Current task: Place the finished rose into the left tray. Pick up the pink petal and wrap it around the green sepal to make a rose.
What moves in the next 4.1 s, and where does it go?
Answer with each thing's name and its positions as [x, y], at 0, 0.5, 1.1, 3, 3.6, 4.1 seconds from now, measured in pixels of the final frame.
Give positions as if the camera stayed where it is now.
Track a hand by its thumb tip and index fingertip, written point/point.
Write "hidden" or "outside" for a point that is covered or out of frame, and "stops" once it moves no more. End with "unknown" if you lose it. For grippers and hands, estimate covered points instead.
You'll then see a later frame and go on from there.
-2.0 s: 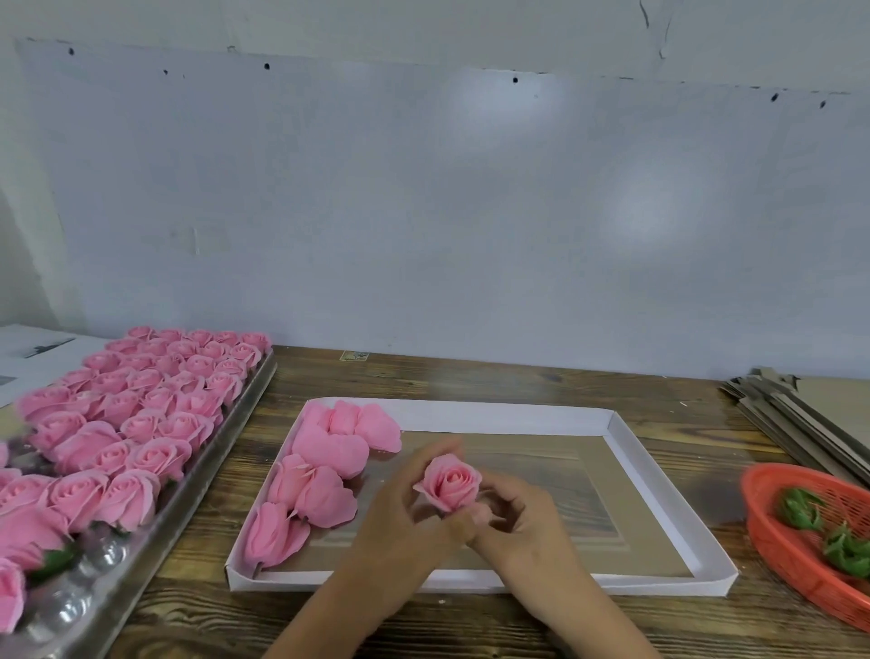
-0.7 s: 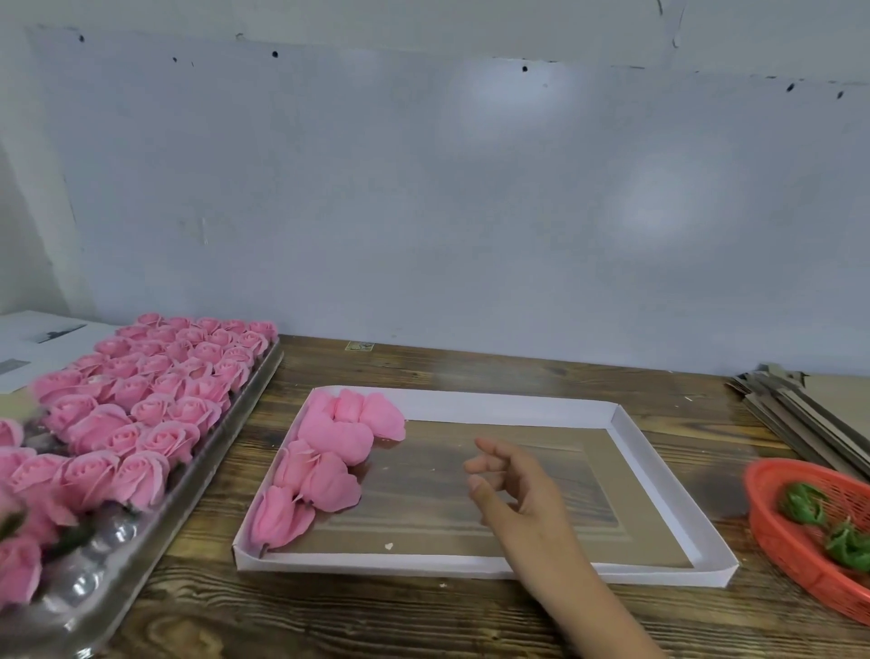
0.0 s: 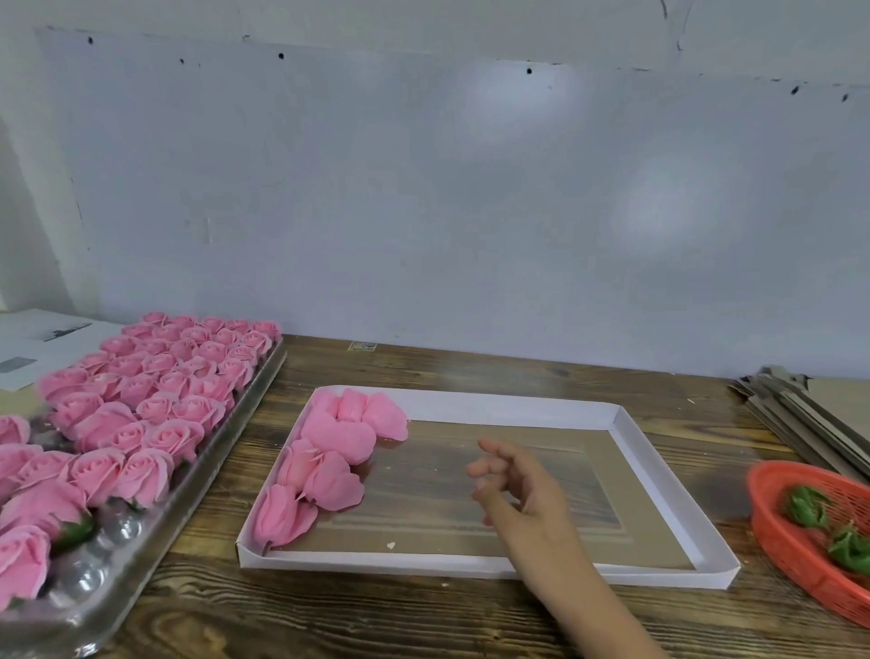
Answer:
pink rose head: [283, 516] [283, 516] [283, 516] [283, 516] [306, 514] [316, 477]

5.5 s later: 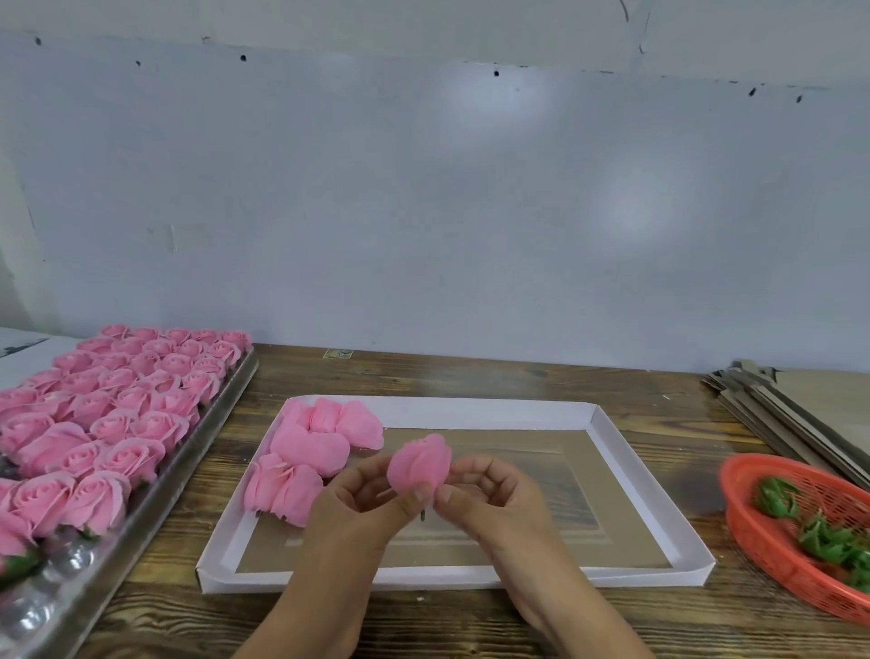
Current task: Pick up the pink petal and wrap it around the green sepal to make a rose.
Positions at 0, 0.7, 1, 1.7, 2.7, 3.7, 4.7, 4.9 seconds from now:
pink rose head: [420, 466] [419, 482] [423, 476] [409, 468] [422, 494] [420, 490] [412, 503] [411, 503]
left hand: [436, 500]/[419, 457] [476, 503]/[472, 476] [481, 487]/[478, 467] [448, 438]/[443, 454] [449, 518]/[442, 459] [438, 498]/[427, 454] [419, 515]/[413, 479] [416, 517]/[411, 478]
right hand: [425, 498]/[437, 474] [430, 502]/[404, 479] [438, 500]/[398, 482] [418, 501]/[398, 494] [438, 469]/[401, 504] [432, 486]/[413, 467] [753, 520]/[749, 509] [752, 501]/[754, 515]

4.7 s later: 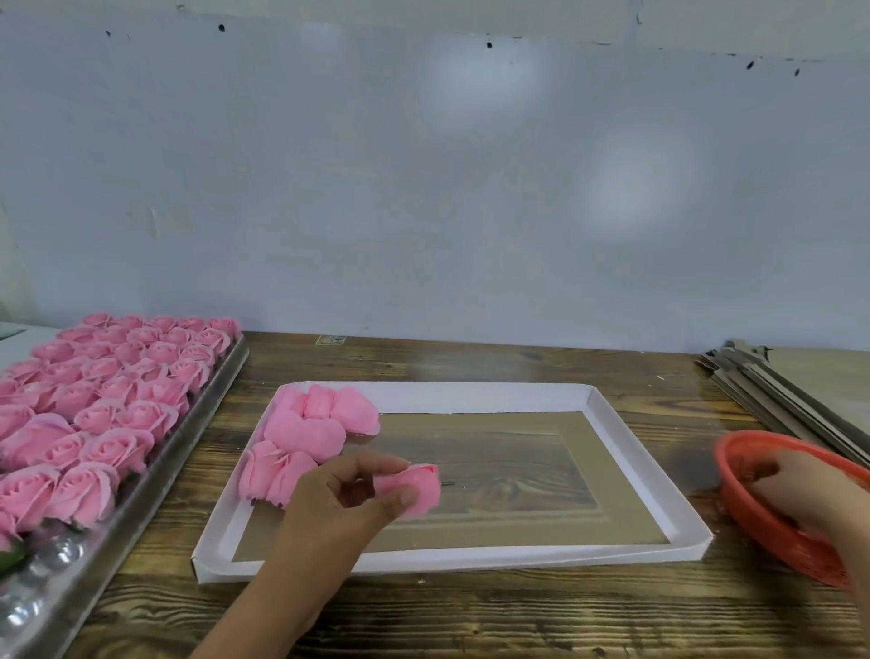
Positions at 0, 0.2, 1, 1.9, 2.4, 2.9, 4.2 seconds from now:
pink rose head: [411, 488] [408, 487] [408, 488] [406, 487] [407, 487] [395, 470] [386, 472]
green sepal: hidden hidden hidden hidden [669, 432] [439, 454] [421, 463]
left hand: [419, 499]/[412, 462] [417, 501]/[410, 461] [414, 496]/[410, 461] [412, 495]/[408, 468] [411, 495]/[407, 468] [399, 480]/[393, 454] [394, 478]/[389, 453]
right hand: [747, 495]/[743, 485] [746, 477]/[748, 490] [767, 500]/[755, 458] [805, 455]/[804, 494] [664, 439]/[631, 421] [442, 458]/[408, 449] [430, 474]/[426, 454]

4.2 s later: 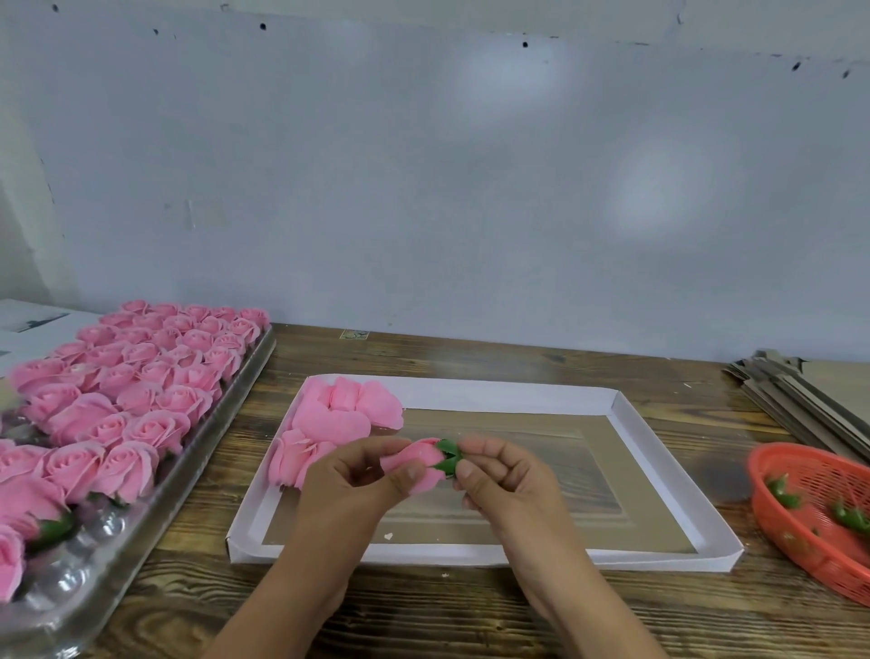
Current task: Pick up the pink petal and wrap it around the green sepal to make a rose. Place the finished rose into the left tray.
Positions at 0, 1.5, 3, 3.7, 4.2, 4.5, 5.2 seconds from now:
pink rose head: [415, 465] [419, 466] [414, 487] [415, 486] [416, 489] [417, 473] [428, 460]
green sepal: [449, 458] [443, 467] hidden hidden hidden hidden [434, 492]
left hand: [423, 471]/[418, 447] [423, 457]/[405, 426] [465, 487]/[461, 476] [478, 522]/[454, 436] [481, 519]/[461, 459] [460, 496]/[439, 424] [482, 527]/[427, 422]
right hand: [457, 469]/[454, 449] [436, 485]/[439, 452] [419, 518]/[403, 476] [413, 516]/[404, 472] [413, 526]/[417, 483] [396, 522]/[422, 476] [412, 506]/[427, 462]

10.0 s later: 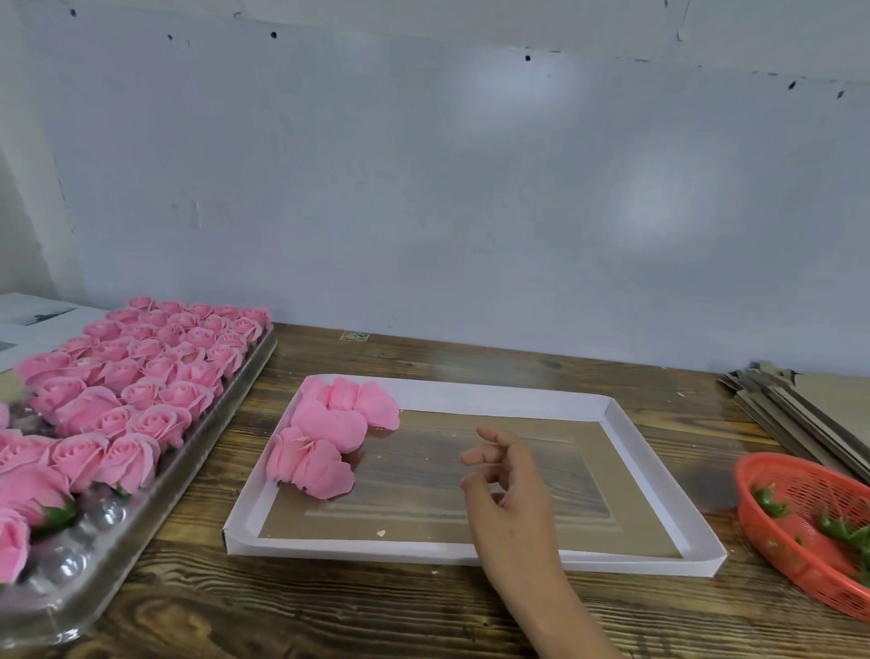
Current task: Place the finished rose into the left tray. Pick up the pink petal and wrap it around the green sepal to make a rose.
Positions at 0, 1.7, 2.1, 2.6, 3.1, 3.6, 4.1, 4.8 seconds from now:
pink rose head: [324, 470] [324, 470] [324, 470] [333, 464] [368, 441] [439, 450] [425, 462] [418, 470]

